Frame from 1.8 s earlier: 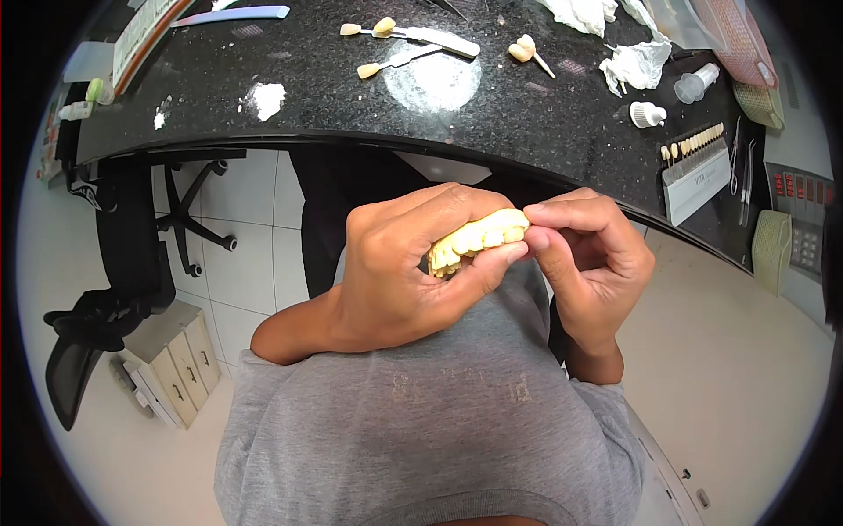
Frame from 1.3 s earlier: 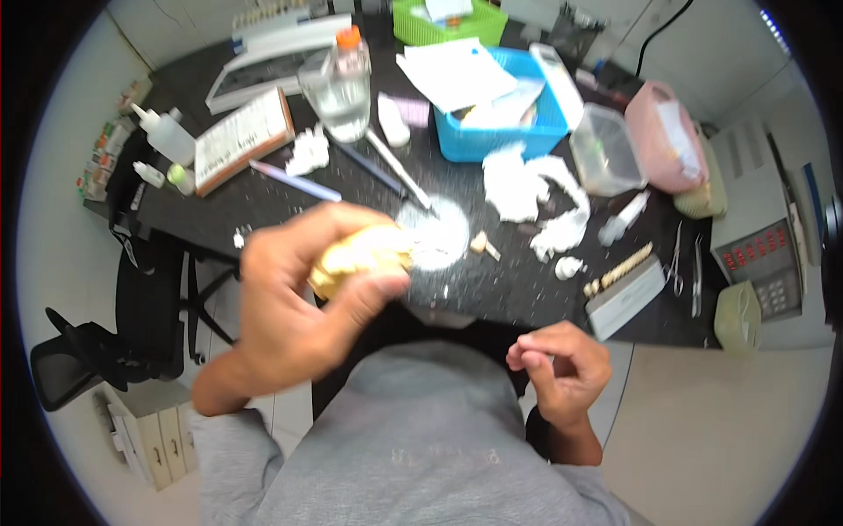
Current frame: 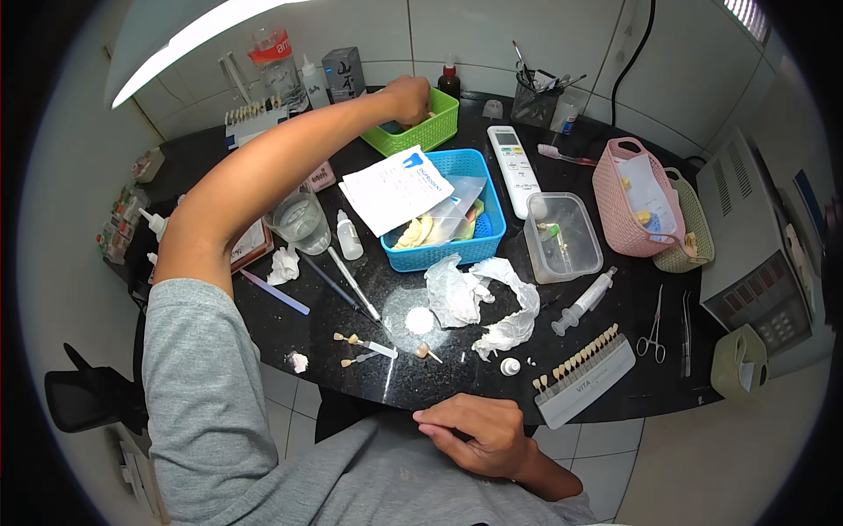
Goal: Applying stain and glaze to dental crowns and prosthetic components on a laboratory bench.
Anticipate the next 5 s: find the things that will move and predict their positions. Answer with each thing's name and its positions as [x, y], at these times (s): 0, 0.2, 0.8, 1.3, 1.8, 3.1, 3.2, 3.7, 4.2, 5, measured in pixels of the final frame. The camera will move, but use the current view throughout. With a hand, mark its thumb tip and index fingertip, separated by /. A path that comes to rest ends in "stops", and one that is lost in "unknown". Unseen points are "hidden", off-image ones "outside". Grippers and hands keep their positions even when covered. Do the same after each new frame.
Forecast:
white paper form with blue tooth logo: [396, 189] [396, 189] [396, 189] [396, 189] [396, 189] [406, 128] [410, 134] [431, 159] stops
left hand: [427, 119]/[421, 110] [422, 114]/[423, 110] [420, 114]/[429, 112] [427, 110]/[426, 110] [430, 108]/[432, 108] [383, 107]/[385, 108] [387, 111]/[391, 110] [416, 128]/[416, 118] [413, 118]/[421, 90] [322, 406]/[307, 373]
right hand: [425, 426]/[424, 416] [424, 424]/[426, 414] [429, 413]/[428, 405] [429, 411]/[428, 404] [436, 403]/[435, 395] [443, 405]/[427, 394] [443, 405]/[427, 395] [442, 405]/[427, 396] [444, 404]/[425, 394] [719, 346]/[721, 339]

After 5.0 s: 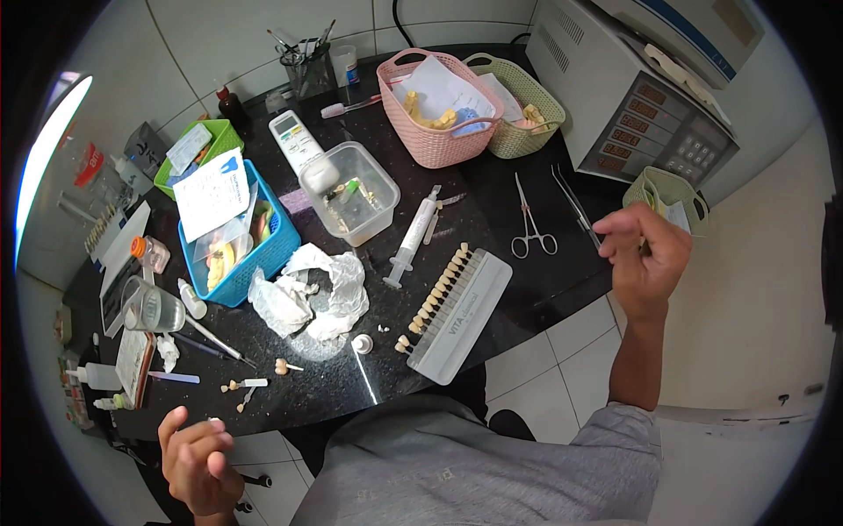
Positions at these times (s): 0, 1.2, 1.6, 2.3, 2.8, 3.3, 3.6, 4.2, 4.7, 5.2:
round beige firing tray: hidden hidden hidden [676, 58] [659, 58] [624, 78] [586, 100] [416, 268] [417, 265] [393, 278]
left hand: [212, 458]/[172, 438] [221, 422]/[163, 426] [223, 417]/[165, 415] [215, 437]/[184, 420] [214, 427]/[194, 411] [216, 426]/[193, 412] [214, 428]/[192, 412] [208, 436]/[180, 420] [211, 426]/[183, 412] [213, 424]/[184, 411]
right hand: [603, 211]/[600, 202] [537, 132]/[537, 123] [636, 247]/[638, 236] [613, 218]/[614, 214] [665, 60]/[675, 43] [668, 47]/[677, 26] [607, 128]/[603, 71] [433, 293]/[410, 230] [437, 290]/[411, 229] [400, 312]/[389, 246]

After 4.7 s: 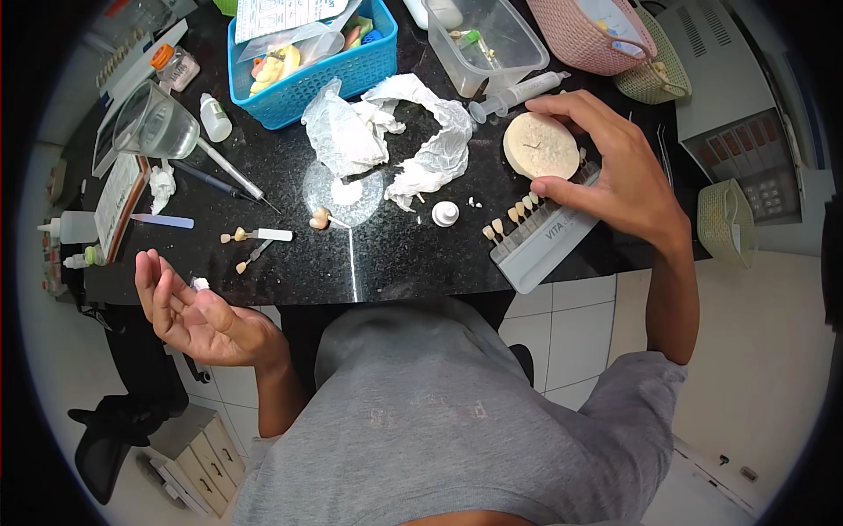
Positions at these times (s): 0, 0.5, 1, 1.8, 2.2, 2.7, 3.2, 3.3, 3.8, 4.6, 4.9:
round beige firing tray: [540, 147] [508, 150] stops
steel ring-handled forceps: [631, 165] [631, 165] [631, 165] [627, 168] [576, 323] [425, 371] [447, 385] [450, 388] [673, 293] [664, 272] [662, 271]
dental crown on a white pin: [321, 220] [321, 220] [321, 220] [321, 220] [321, 220] [321, 220] [321, 220] [321, 220] [321, 220] [331, 202] [324, 181]
left hand: [194, 292]/[160, 269] [199, 289]/[162, 267] [207, 318]/[166, 313] [398, 365]/[397, 358] [475, 391]/[471, 315] [348, 373]/[395, 363] [386, 402]/[381, 367] [393, 397]/[378, 365] [326, 232]/[330, 181] [327, 214]/[330, 193] [315, 195]/[315, 168]
right hand: [548, 184]/[543, 107] [499, 192]/[515, 113] [633, 137]/[643, 141] [633, 147]/[635, 139] [593, 298]/[609, 272] [469, 375]/[433, 356] [460, 441]/[452, 401] [465, 444]/[454, 397] [649, 376]/[618, 301] [639, 352]/[606, 282] [636, 352]/[605, 285]

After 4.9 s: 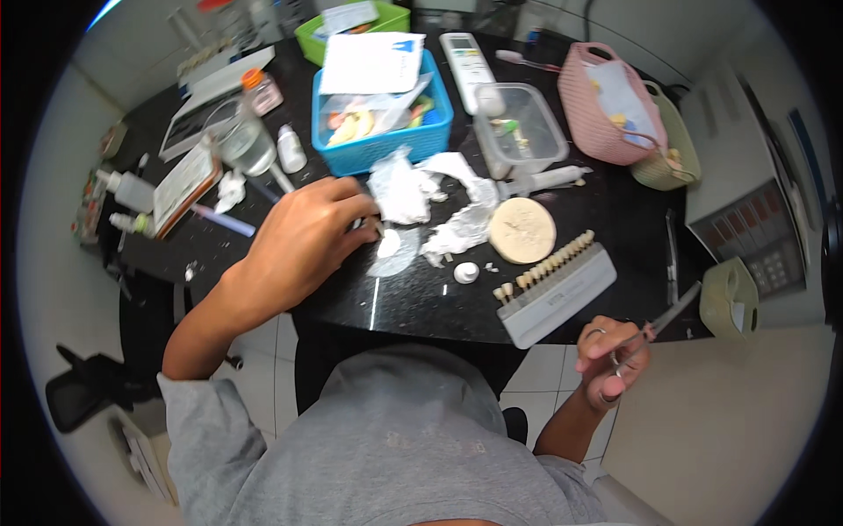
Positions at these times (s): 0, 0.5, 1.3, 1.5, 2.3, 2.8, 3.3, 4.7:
steel ring-handled forceps: [643, 334] [683, 297] [664, 294] [665, 291] [676, 264] [661, 85] [660, 42] [738, 57]
white handwritten paper sheet: [619, 96] [619, 96] [604, 101] [605, 93] [609, 102] [609, 90] [604, 64] [629, 30]
left hand: [365, 237]/[370, 216] [475, 156]/[492, 130] [619, 71]/[621, 65] [619, 59]/[615, 58] [620, 83]/[627, 79] [615, 70]/[615, 66] [603, 40]/[599, 33] outside
right hand: [614, 404]/[594, 347] [654, 330]/[641, 285] [649, 318]/[630, 273] [655, 317]/[631, 273] [655, 280]/[668, 267] [651, 105]/[656, 103] [648, 66]/[652, 61] [715, 43]/[722, 50]

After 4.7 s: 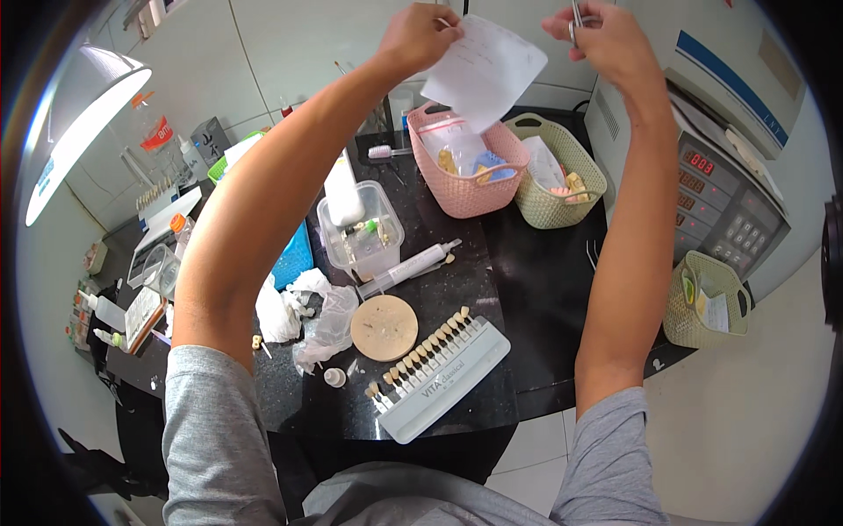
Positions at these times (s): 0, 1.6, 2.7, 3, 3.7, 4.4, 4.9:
steel ring-handled forceps: [576, 22] [514, 41] [609, 159] [565, 298] [546, 313] [546, 320] [546, 320]
white handwritten paper sheet: [483, 71] [461, 84] [472, 119] [473, 119] [467, 129] [419, 72] [334, 153]
yellow horseshoe-shaped dental model: [449, 163] [449, 163] [449, 163] [449, 163] [449, 163] [449, 163] [453, 188]
left hand: [459, 38]/[455, 31] [426, 55]/[422, 56] [438, 109]/[424, 103] [415, 112]/[394, 121] [427, 102]/[410, 102] [379, 18]/[367, 14] [408, 101]/[410, 106]
right hand: [549, 26]/[567, 29] [504, 72]/[514, 66] [576, 197]/[600, 142] [553, 337]/[577, 296] [545, 359]/[575, 322] [518, 156]/[523, 153] [452, 163]/[441, 156]

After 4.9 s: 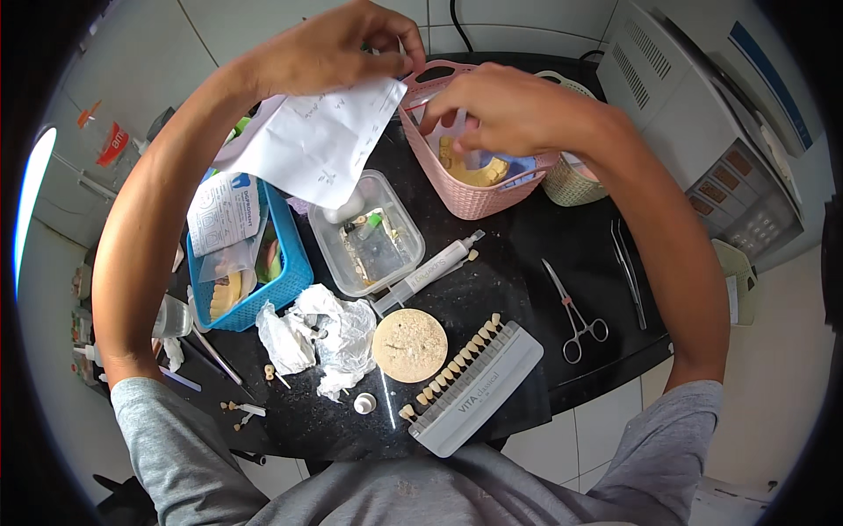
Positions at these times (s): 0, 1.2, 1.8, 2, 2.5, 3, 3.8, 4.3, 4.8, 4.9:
white handwritten paper sheet: [316, 138] [249, 130] [259, 155] [268, 164] [280, 177] [280, 154] [376, 102] [484, 76] [451, 122] [448, 131]
yellow horseshoe-shaped dental model: [470, 168] [351, 120] [357, 146] [364, 151] [377, 159] [383, 130] [458, 96] [572, 105] [472, 126] [472, 122]
clear zip bag with folded paper: [441, 121] [454, 142] [465, 69] [473, 53] [466, 88] [476, 125] [476, 81] stops
left hand: [408, 64]/[409, 68] [359, 76]/[381, 67] [377, 109]/[394, 97] [387, 123]/[405, 107] [394, 133]/[408, 123] [405, 96]/[401, 103] [433, 30]/[421, 70] [440, 7]/[434, 23] [429, 59]/[444, 55] [424, 74]/[448, 67]
right hand: [466, 136]/[450, 126] [470, 144]/[450, 109] [505, 20]/[505, 9] [521, 7]/[517, 3] [487, 52]/[500, 52] [469, 84]/[465, 81] [500, 107]/[495, 84] [611, 121]/[602, 103] [533, 119]/[517, 97] [527, 117]/[509, 95]

